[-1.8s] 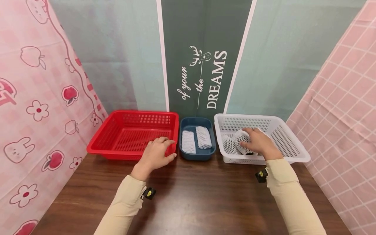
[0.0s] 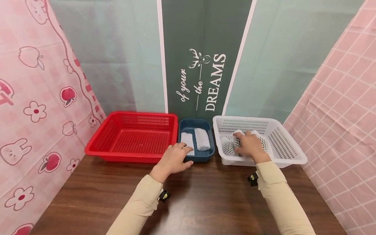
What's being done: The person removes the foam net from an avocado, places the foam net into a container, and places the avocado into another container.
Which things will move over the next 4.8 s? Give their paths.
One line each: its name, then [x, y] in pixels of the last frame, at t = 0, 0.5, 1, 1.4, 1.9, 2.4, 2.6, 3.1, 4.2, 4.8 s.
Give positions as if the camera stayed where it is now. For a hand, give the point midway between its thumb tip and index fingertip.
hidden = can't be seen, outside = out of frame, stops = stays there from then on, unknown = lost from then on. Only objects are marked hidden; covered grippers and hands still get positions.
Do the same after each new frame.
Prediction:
dark green avocado: [241, 141] [239, 138] [233, 137] [226, 139] [217, 143] [211, 147] [207, 150] [201, 157] [193, 168] [191, 170]
white foam net: [240, 139] [238, 137] [232, 136] [225, 138] [216, 142] [210, 146] [206, 149] [199, 157] [191, 168] [190, 169]
left hand: [196, 157] [196, 153] [186, 153] [181, 155] [175, 158] [170, 164] [168, 167] [166, 172] [156, 176] [154, 177]
right hand: [240, 142] [240, 139] [234, 138] [226, 139] [220, 143] [213, 148] [211, 150] [204, 159] [196, 170] [195, 172]

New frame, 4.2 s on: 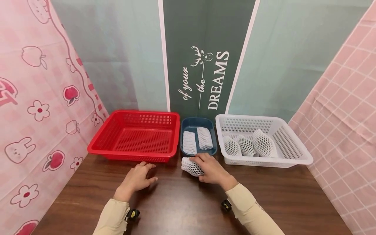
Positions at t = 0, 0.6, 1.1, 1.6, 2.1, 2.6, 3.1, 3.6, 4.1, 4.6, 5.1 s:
white foam net: [193, 167] [192, 169] [194, 169] [197, 170] [199, 171] stops
left hand: [158, 175] [156, 176] [157, 172] [165, 173] [177, 169] [183, 167] [187, 166] [189, 171] [192, 172] stops
right hand: [198, 170] [197, 172] [199, 171] [205, 169] [208, 171] [211, 174] stops

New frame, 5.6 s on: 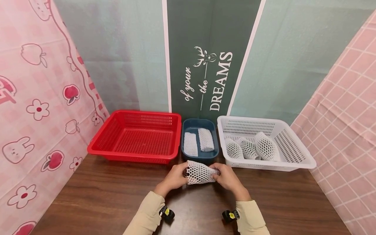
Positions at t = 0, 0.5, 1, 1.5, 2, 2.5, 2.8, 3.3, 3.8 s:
dark green avocado: [195, 172] [192, 172] [189, 171] [188, 172] [187, 172] [188, 173] [187, 173] [175, 173] [172, 174]
left hand: [193, 175] [192, 174] [187, 172] [188, 173] [190, 173] [192, 176] [191, 176] [179, 176] [176, 176]

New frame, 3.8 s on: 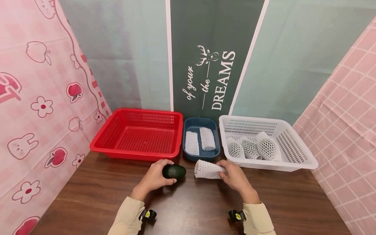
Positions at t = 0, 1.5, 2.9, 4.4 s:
dark green avocado: [174, 172] [147, 172] [154, 162] [163, 148]
white foam net: [208, 170] [196, 135] [194, 137] [193, 138]
left hand: [177, 174] [150, 174] [157, 165] [159, 143]
right hand: [222, 172] [207, 138] [194, 148] [177, 150]

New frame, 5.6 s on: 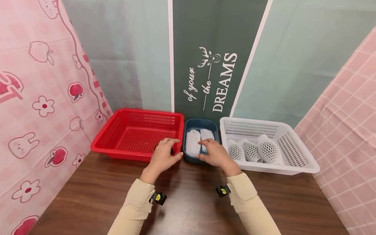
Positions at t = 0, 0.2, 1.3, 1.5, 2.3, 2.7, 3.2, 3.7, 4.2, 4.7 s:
avocado in white foam net: [267, 149] [267, 149] [267, 149] [267, 149] [267, 149] [266, 147] [266, 146] [265, 147] [266, 144] [265, 141]
left hand: [184, 148] [187, 149] [209, 156] [213, 157] [222, 161] [224, 164] [226, 169] [223, 175] [223, 171] [222, 166]
right hand: [202, 151] [205, 150] [234, 148] [241, 147] [262, 145] [269, 145] [272, 147] [269, 149] [271, 144] [271, 141]

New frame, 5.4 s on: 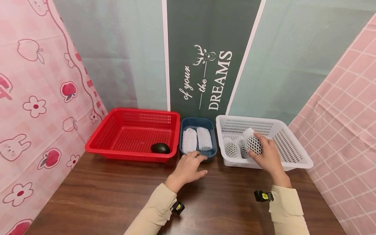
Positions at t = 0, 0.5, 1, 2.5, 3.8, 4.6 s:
avocado in white foam net: [253, 143] [244, 147] [233, 150] [205, 167] [194, 172] [199, 168]
left hand: [211, 167] [203, 167] [194, 171] [179, 175] [174, 176] [177, 174]
right hand: [258, 144] [247, 148] [235, 151] [211, 169] [199, 175] [208, 171]

